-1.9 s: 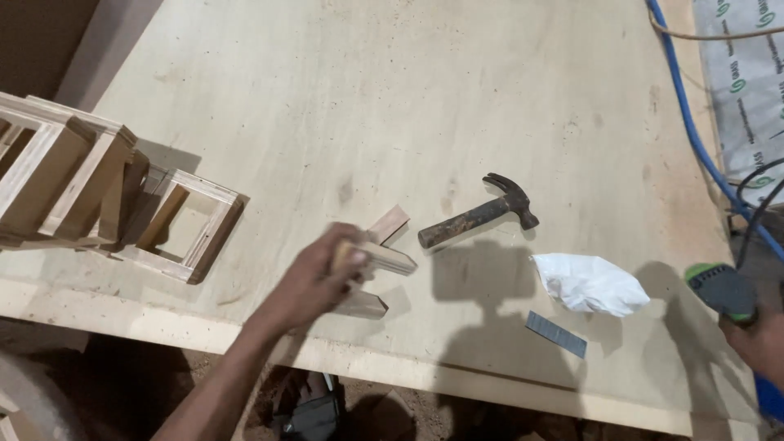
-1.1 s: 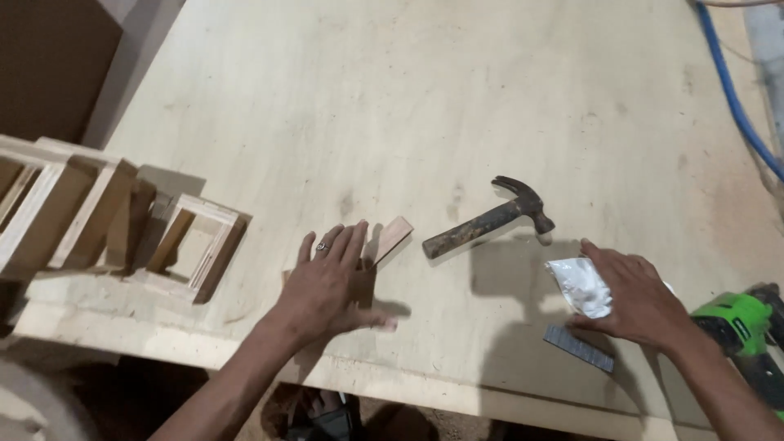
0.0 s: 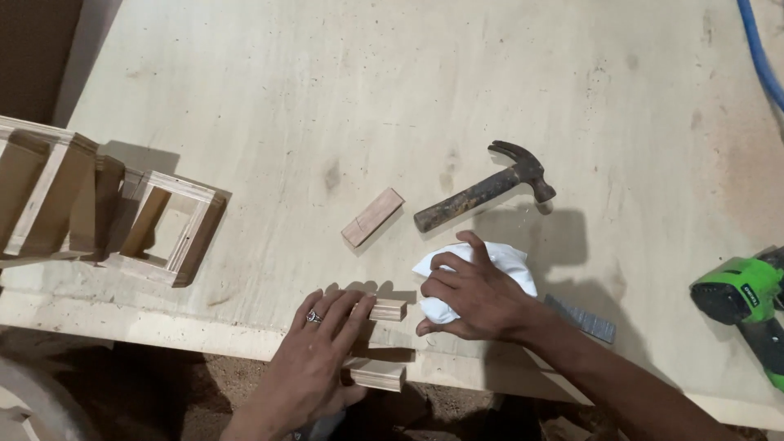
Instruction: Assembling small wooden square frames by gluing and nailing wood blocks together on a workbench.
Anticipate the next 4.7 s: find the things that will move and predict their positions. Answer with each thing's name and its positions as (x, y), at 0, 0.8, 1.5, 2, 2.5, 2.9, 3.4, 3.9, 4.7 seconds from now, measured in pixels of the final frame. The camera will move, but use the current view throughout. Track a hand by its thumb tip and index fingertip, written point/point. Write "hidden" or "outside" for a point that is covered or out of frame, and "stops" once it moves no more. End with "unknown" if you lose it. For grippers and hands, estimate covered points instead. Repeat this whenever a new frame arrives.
white plastic glue bag: (480, 276) (484, 277) (482, 281) (481, 278) (615, 227) (647, 217) stops
U-shaped plywood frame: (372, 341) (372, 330) (374, 284) (377, 290) (357, 307) (354, 302) (396, 267) (399, 273) (405, 291)
small flat wood block: (372, 217) (372, 217) (372, 217) (372, 217) (372, 217) (363, 224) (482, 199) (449, 294) (405, 268)
left hand: (373, 394)/(370, 296) (367, 380)/(373, 285) (376, 335)/(365, 242) (374, 334)/(365, 246) (345, 360)/(367, 253) (360, 345)/(344, 264) (377, 282)/(381, 217) (422, 346)/(428, 255) (401, 297)/(401, 248)
right hand: (417, 333)/(432, 296) (416, 316)/(431, 302) (408, 336)/(420, 312) (423, 319)/(424, 312) (567, 192)/(620, 165) (406, 221)/(367, 190) (511, 205)/(469, 210) (477, 256)/(442, 290) (434, 311)/(425, 234)

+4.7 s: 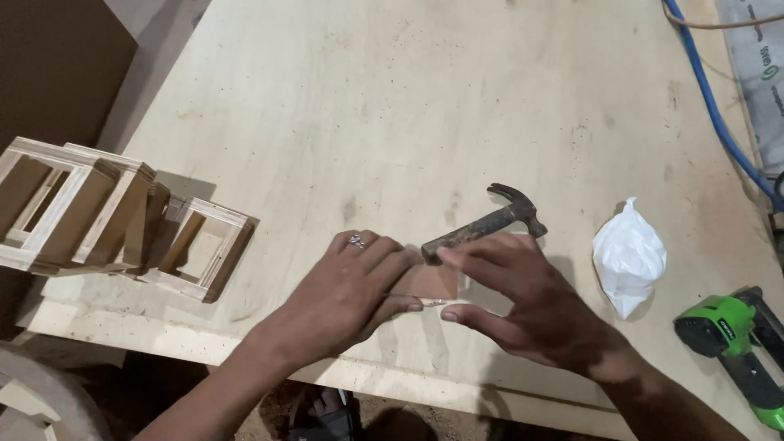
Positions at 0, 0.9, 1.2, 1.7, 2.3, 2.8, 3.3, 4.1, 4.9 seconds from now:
U-shaped plywood frame: (423, 301) (429, 305) (446, 303) (435, 318) (438, 317) hidden hidden hidden hidden
small flat wood block: (424, 282) (429, 284) (439, 291) (426, 303) stops
left hand: (421, 305)/(419, 267) (430, 337)/(431, 249) (443, 323)/(447, 274) (437, 322)/(441, 291) (434, 319)/(442, 292) (437, 321)/(439, 292) (441, 323)/(437, 292) (441, 326)/(440, 289) (444, 328)/(438, 296)
right hand: (447, 320)/(440, 254) (456, 317)/(457, 253) (427, 321)/(430, 278) (427, 317)/(427, 293) (428, 315)/(429, 296) (432, 335)/(449, 270) (438, 390)/(448, 310) (437, 378)/(455, 294) (720, 373)/outside

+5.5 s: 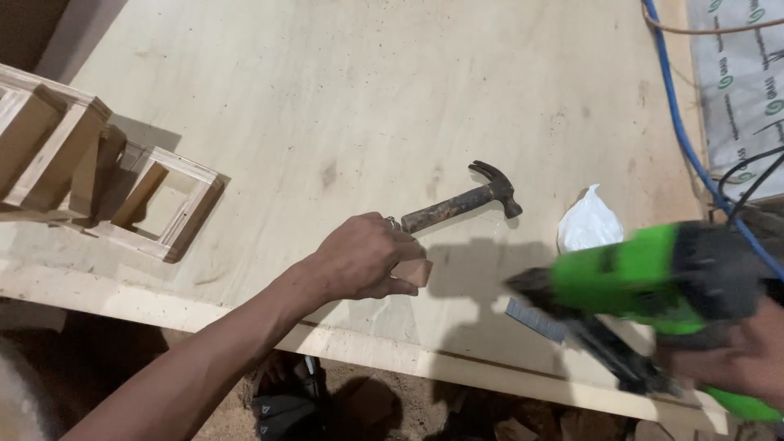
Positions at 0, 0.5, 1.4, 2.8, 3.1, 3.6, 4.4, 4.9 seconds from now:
green and black nail gun: (637, 294) (514, 266) (505, 254) (507, 298) stops
small flat wood block: (413, 271) (421, 274) (416, 275) (364, 265) (355, 272) stops
left hand: (419, 296)/(419, 263) (418, 276)/(397, 282) (410, 268)/(400, 286) (381, 299)/(373, 238) (373, 295)/(364, 254) (374, 292)/(368, 249) (376, 286)/(374, 246) (379, 292)/(374, 245)
right hand: (677, 368)/(646, 343) (550, 329)/(536, 312) (543, 307)/(526, 286) (349, 284)/(351, 253) (359, 286)/(362, 275) (360, 283)/(370, 275) stops

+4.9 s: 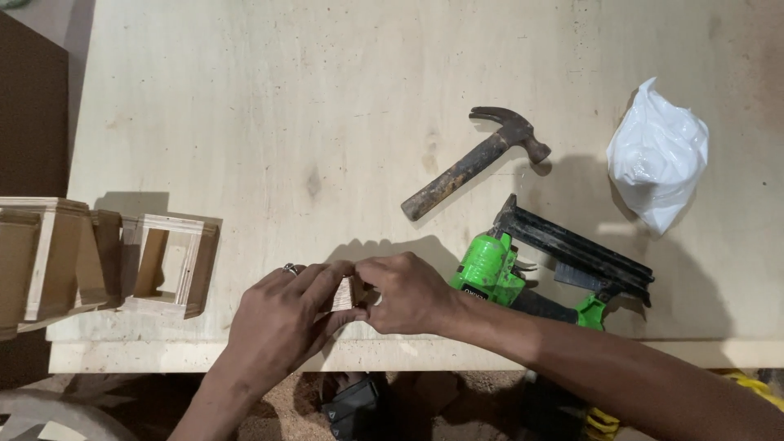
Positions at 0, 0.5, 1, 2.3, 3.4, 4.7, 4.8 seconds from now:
green and black nail gun: (539, 272) (539, 272) (539, 272) (519, 291) (526, 270) (490, 309) (491, 309)
left hand: (365, 316)/(350, 263) (360, 313)/(346, 266) (352, 308)/(347, 269) (354, 304)/(333, 293) (367, 313)/(344, 284) (358, 309)/(336, 287) (363, 312)/(336, 288)
right hand: (358, 301)/(365, 292) (356, 303)/(363, 293) (351, 302)/(359, 290) (534, 364)/(534, 337) (528, 327)/(549, 334) (489, 366)/(484, 321) (491, 367)/(482, 320)

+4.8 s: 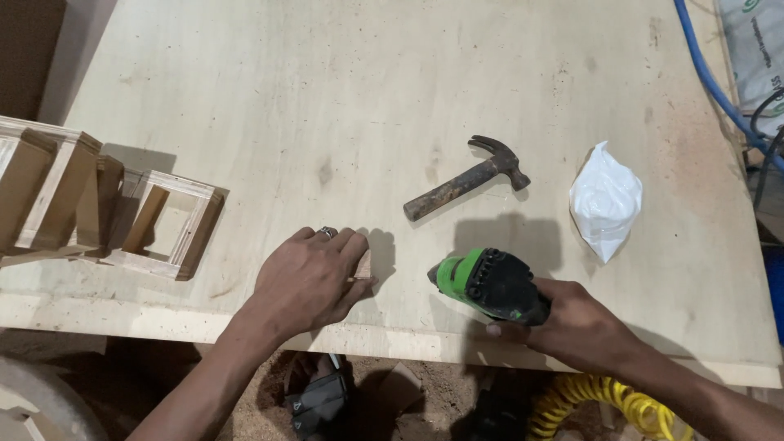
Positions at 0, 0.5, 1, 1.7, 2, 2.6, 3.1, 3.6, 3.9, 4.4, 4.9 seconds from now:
green and black nail gun: (492, 287) (491, 283) (489, 279) (488, 283) (489, 283) (486, 284) (483, 284) (478, 284) (480, 281) (484, 278) (488, 251)
left hand: (376, 283)/(353, 259) (379, 292)/(356, 257) (370, 291)/(359, 249) (359, 291)/(355, 258) (362, 292)/(356, 258) (360, 289)/(356, 263) (365, 290)/(357, 265) (363, 292)/(343, 280) (361, 290)/(353, 268) (364, 290)/(349, 271) (368, 285)/(356, 267)
right hand: (492, 331)/(481, 298) (497, 329)/(487, 300) (488, 323)/(482, 295) (478, 317)/(496, 312) (480, 316)/(494, 312) (478, 323)/(483, 301) (478, 325)/(481, 303) (474, 324)/(479, 306) (475, 322)/(484, 309) (484, 313)/(490, 310) (498, 315)/(485, 282)

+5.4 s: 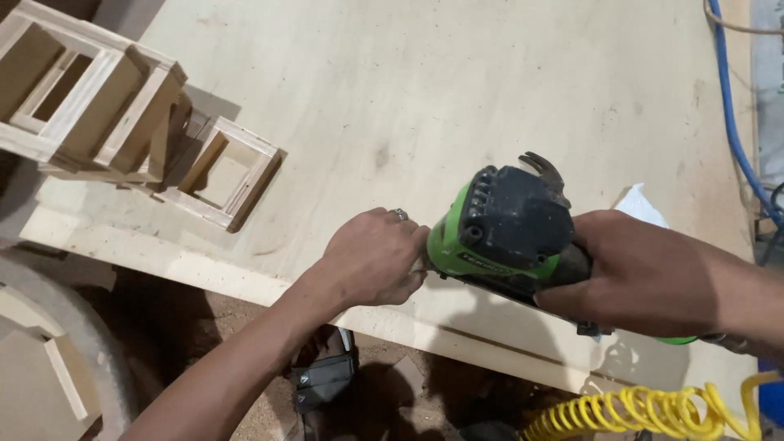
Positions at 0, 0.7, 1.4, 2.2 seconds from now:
green and black nail gun: (510, 239) (509, 241) (619, 236) (693, 315)
small flat wood block: (420, 261) (426, 260) (422, 265) (436, 211)
left hand: (423, 267)/(411, 256) (423, 263)/(413, 262) (431, 275)/(434, 252) (386, 191)/(370, 162)
right hand: (539, 297)/(517, 285) (550, 297)/(555, 294) (637, 292)/(644, 283) (663, 330)/(706, 327)

